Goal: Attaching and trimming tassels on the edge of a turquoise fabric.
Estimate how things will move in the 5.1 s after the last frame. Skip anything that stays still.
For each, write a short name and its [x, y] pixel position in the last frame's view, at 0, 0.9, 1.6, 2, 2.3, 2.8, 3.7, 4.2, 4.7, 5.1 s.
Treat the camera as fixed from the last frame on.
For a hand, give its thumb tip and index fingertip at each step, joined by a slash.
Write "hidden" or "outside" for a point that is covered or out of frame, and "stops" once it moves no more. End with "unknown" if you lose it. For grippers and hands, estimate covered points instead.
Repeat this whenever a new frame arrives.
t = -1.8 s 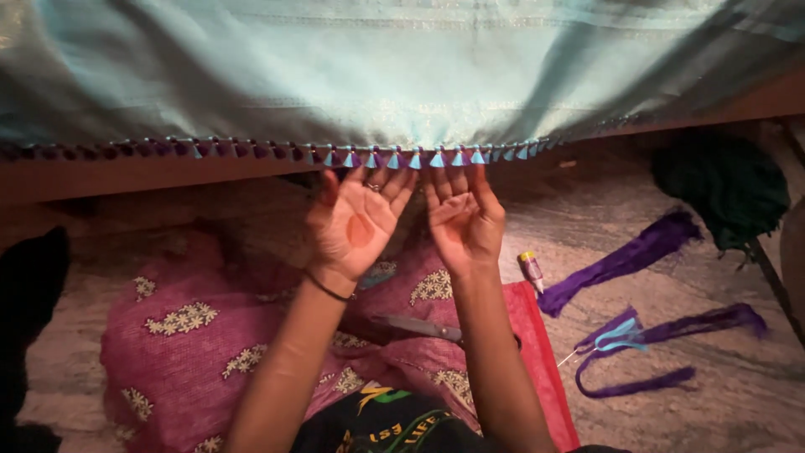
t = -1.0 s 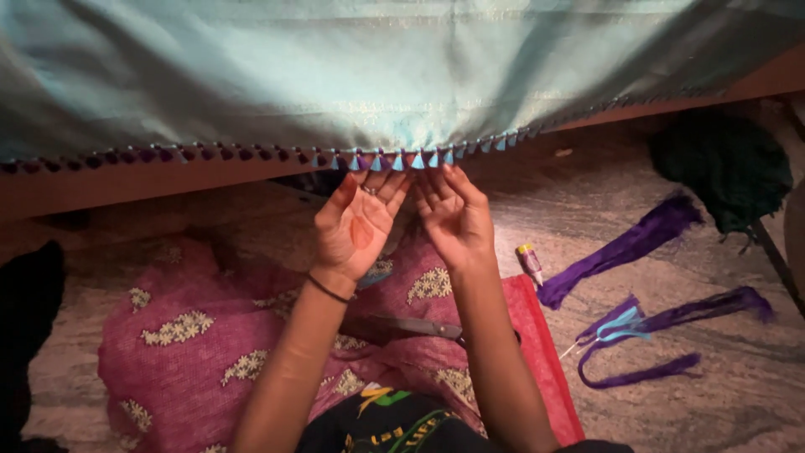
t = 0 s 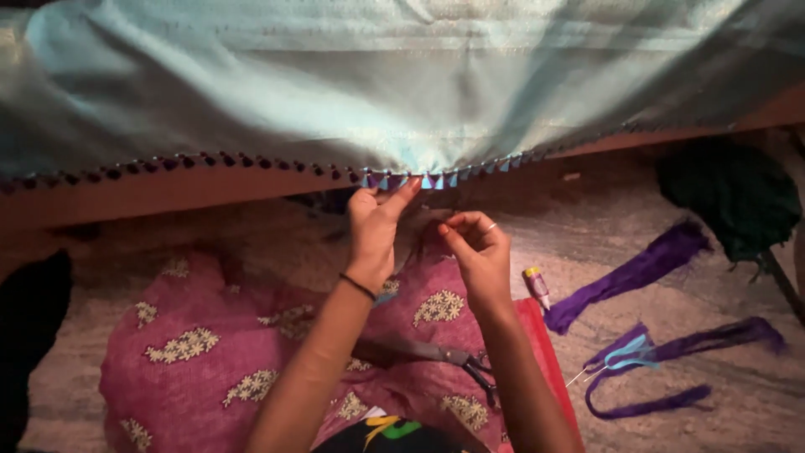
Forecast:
turquoise fabric with tassels: [405, 101] [405, 90] [405, 82] [408, 81] [411, 74] [412, 63] [429, 73] [500, 95] [504, 95] [495, 87]
large black-handled scissors: [450, 356] [450, 356] [450, 356] [450, 356] [450, 356] [450, 356] [450, 356] [452, 353] [461, 358] [493, 309]
left hand: [414, 185]/[414, 178] [406, 197]/[401, 186] [400, 202]/[403, 195] [417, 183]/[413, 172] [428, 195]/[426, 187] [429, 191]/[421, 182] [413, 194]/[413, 181] [445, 170]/[449, 157] [462, 138]/[467, 140] [452, 122]/[454, 123]
right hand: [444, 228]/[450, 226] [432, 185]/[420, 188] [421, 191]/[417, 188] [421, 201]/[415, 195] [425, 204]/[419, 201] [428, 200]/[421, 194] [436, 201]/[431, 208] [478, 391]/[477, 389] [499, 400]/[487, 360] [468, 343]/[481, 342]

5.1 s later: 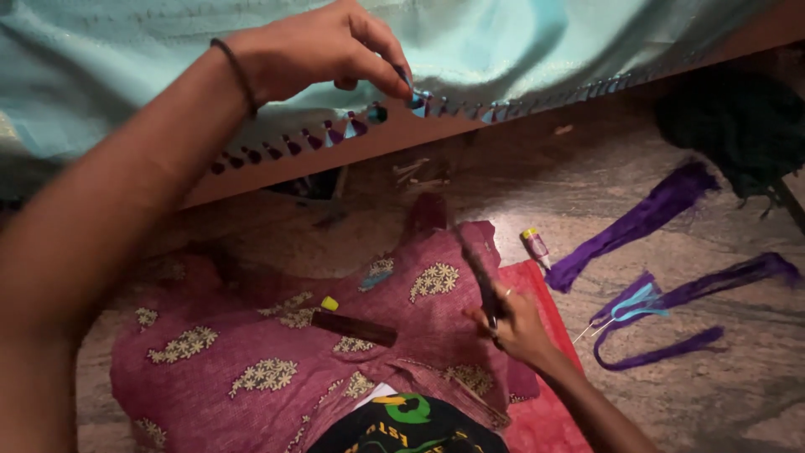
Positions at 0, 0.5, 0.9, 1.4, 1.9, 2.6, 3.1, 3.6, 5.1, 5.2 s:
turquoise fabric with tassels: [440, 48] [424, 45] [420, 44] [415, 43] [419, 45] [413, 43] [416, 42] [418, 44] [384, 50] [384, 50]
large black-handled scissors: [482, 279] [454, 216] [459, 209] [457, 207] [459, 212] [454, 208] [454, 207] [456, 206] [448, 309] [446, 332]
left hand: [401, 91]/[405, 93] [398, 104]/[402, 99] [394, 109]/[400, 105] [387, 105]/[390, 103] [388, 107]/[392, 104] [380, 107]/[384, 103] [380, 110]/[385, 107] [382, 111]/[386, 108] [385, 196]/[377, 197] [363, 169]/[359, 150]
right hand: [464, 317]/[479, 314] [430, 284]/[459, 278] [442, 271]/[471, 274] [439, 269]/[472, 279] [439, 277]/[472, 279] [437, 270]/[465, 279] [432, 275]/[464, 276] [437, 269]/[469, 275] [480, 336]/[472, 328] [482, 353]/[468, 345]

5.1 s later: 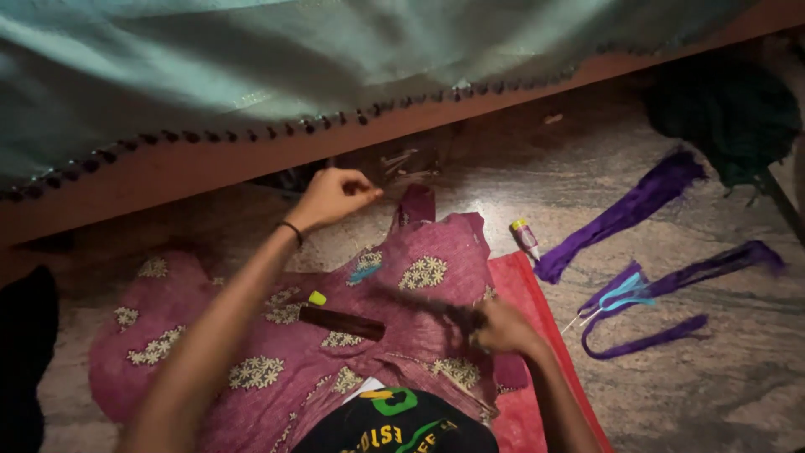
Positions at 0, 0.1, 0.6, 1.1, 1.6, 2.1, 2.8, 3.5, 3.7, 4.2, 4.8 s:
turquoise fabric with tassels: [377, 48] [377, 48] [364, 71] [365, 72] [369, 77] [366, 79] [362, 79] [348, 81] [339, 88] [344, 96] [344, 109]
large black-handled scissors: [443, 310] [440, 333] [422, 334] [427, 335] [437, 340] [406, 325] stops
left hand: [378, 196]/[370, 198] [356, 169]/[351, 150] [383, 162]/[374, 160] [353, 168]/[355, 175] [312, 163]/[340, 152] [313, 169]/[332, 159] [316, 171]/[338, 152] [295, 174]/[349, 139] [301, 166]/[349, 145] [296, 174]/[348, 156] [298, 179]/[349, 168]
right hand: [474, 336]/[467, 328] [476, 354]/[462, 346] [468, 352]/[462, 345] [477, 358]/[467, 346] [469, 334]/[474, 334] [421, 154]/[412, 154] [420, 151]/[421, 141] [398, 246]/[400, 241] [408, 279]/[415, 266] [401, 172]/[405, 143] [382, 181]/[401, 137]

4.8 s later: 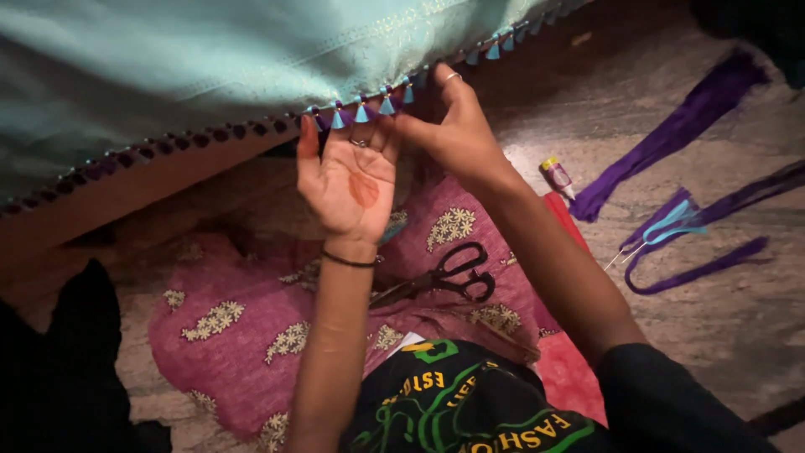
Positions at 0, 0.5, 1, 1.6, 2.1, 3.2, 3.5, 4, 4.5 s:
turquoise fabric with tassels: [340, 48] [364, 32] [365, 36] [335, 43] [268, 49] [206, 79] [184, 60] [182, 44] [186, 43]
left hand: [301, 126]/[353, 108] [296, 137]/[370, 86] [287, 134]/[362, 96] [204, 165]/[258, 125] [125, 201]/[158, 148] outside/[13, 193] outside outside outside
right hand: [389, 120]/[404, 70] [484, 115]/[443, 108] [569, 53]/[490, 59] [502, 59]/[425, 74] [423, 72]/[339, 79] [334, 89]/[272, 111] [336, 81]/[269, 92] [323, 69]/[279, 82] [396, 52]/[361, 65]

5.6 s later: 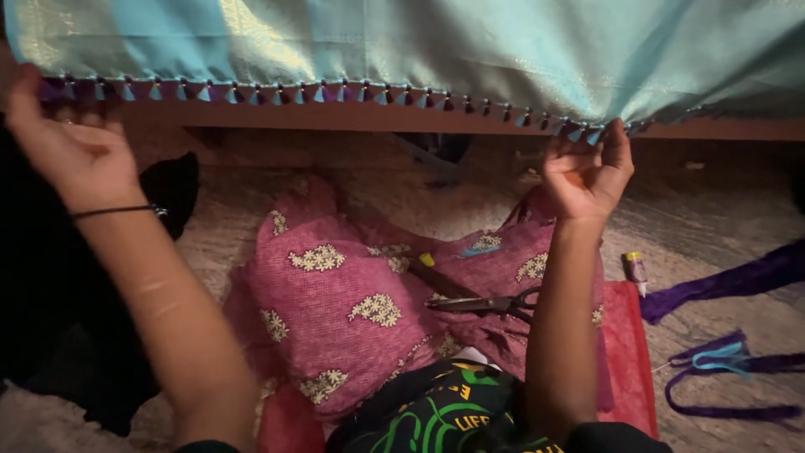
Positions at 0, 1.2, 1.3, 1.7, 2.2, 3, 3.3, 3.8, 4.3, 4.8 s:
turquoise fabric with tassels: [440, 45] [475, 49] [475, 47] [459, 31] [423, 28] [427, 32] [430, 39] [452, 45] [468, 43] [466, 49]
left hand: [31, 82]/[44, 71] [225, 110]/[262, 97] [258, 107]/[292, 91] [246, 132]/[290, 114] [269, 119]/[271, 109] [272, 132]/[279, 111] [225, 142]/[264, 102] [215, 146]/[255, 100] [235, 144]/[257, 95] [279, 120]/[325, 91]
right hand: [620, 123]/[612, 122] [626, 130]/[617, 130] [625, 131]/[618, 132] [514, 145]/[508, 132] [316, 118]/[316, 115] [325, 152]/[321, 152] [372, 144]/[373, 135] [409, 108]/[401, 103] [421, 103]/[414, 106] [426, 105]/[423, 107]

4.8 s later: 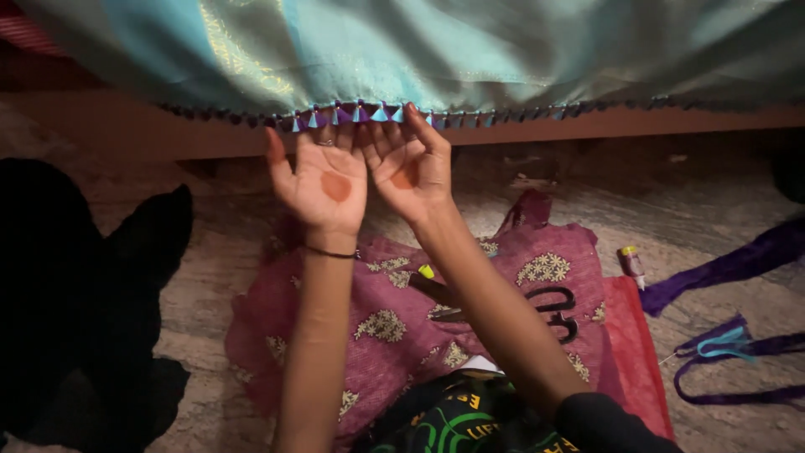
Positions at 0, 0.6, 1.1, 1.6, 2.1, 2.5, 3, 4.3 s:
turquoise fabric with tassels: [447, 53] [443, 61] [440, 64] [440, 63] [446, 60] [445, 52] [459, 26] [457, 29]
left hand: [265, 137]/[310, 105] [238, 130]/[281, 102] [301, 122]/[321, 116] [356, 117]/[365, 124] [364, 138]/[364, 134] [363, 114]/[356, 104] [386, 117]/[381, 108] [365, 130]/[365, 124]
right hand: [411, 111]/[409, 113] [475, 105]/[474, 111] [479, 111]/[477, 109] [453, 127]/[449, 141] [372, 117]/[361, 127] [375, 121]/[359, 133] [380, 135]/[367, 137] [378, 130]/[378, 134]

